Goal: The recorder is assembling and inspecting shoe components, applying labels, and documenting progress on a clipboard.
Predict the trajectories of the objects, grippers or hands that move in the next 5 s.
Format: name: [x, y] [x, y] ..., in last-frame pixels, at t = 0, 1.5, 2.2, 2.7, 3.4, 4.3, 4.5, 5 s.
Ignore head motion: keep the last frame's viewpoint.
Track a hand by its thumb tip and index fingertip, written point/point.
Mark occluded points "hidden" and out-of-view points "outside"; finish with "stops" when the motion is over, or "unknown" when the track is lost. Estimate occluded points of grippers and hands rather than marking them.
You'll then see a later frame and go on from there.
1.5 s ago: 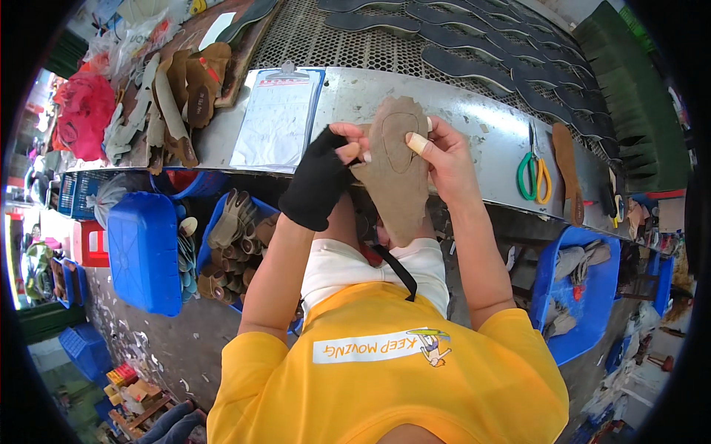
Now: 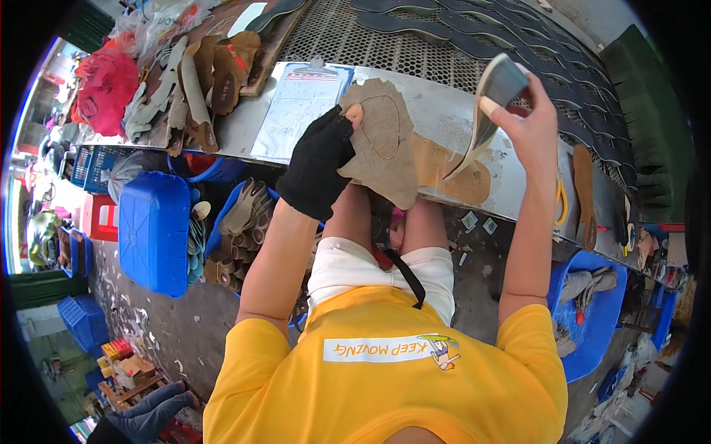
grey-brown leather piece: [381, 142] [350, 159] [348, 169] [361, 182] [375, 186] [399, 163] [400, 162] [415, 191]
grey and cream insole board: [487, 114] [398, 184] [394, 184] [404, 181] [407, 173] [366, 186] [357, 177] [342, 162]
left hand: [349, 111]/[367, 104] [324, 111]/[362, 113] [326, 118]/[364, 124] [350, 127]/[364, 119] [365, 170]/[374, 143] [339, 147]/[342, 121] [310, 118]/[325, 111] [285, 110]/[300, 110]
right hand: [487, 101]/[506, 73] [412, 202]/[429, 159] [404, 197]/[421, 158] [430, 180]/[425, 143] [428, 169]/[439, 136] [398, 189]/[390, 163] [404, 207]/[394, 180] [400, 206]/[395, 187]

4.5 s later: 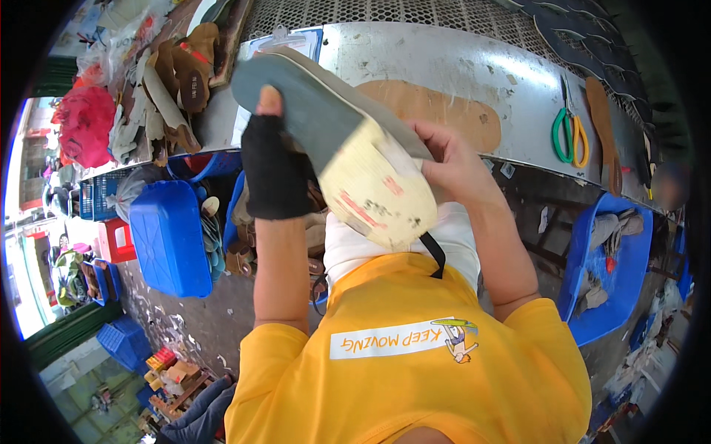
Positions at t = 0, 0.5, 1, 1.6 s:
grey-brown leather piece: [383, 117] [413, 147] [408, 176] [418, 50]
grey and cream insole board: [337, 144] [320, 131] [317, 149] [381, 106]
left hand: [263, 92]/[286, 80] [246, 91]/[267, 86] [237, 104]/[258, 97] [248, 127]/[250, 110]
right hand: [399, 169]/[383, 139] [396, 168]/[386, 146] [402, 205]/[382, 169] [495, 131]/[504, 79]

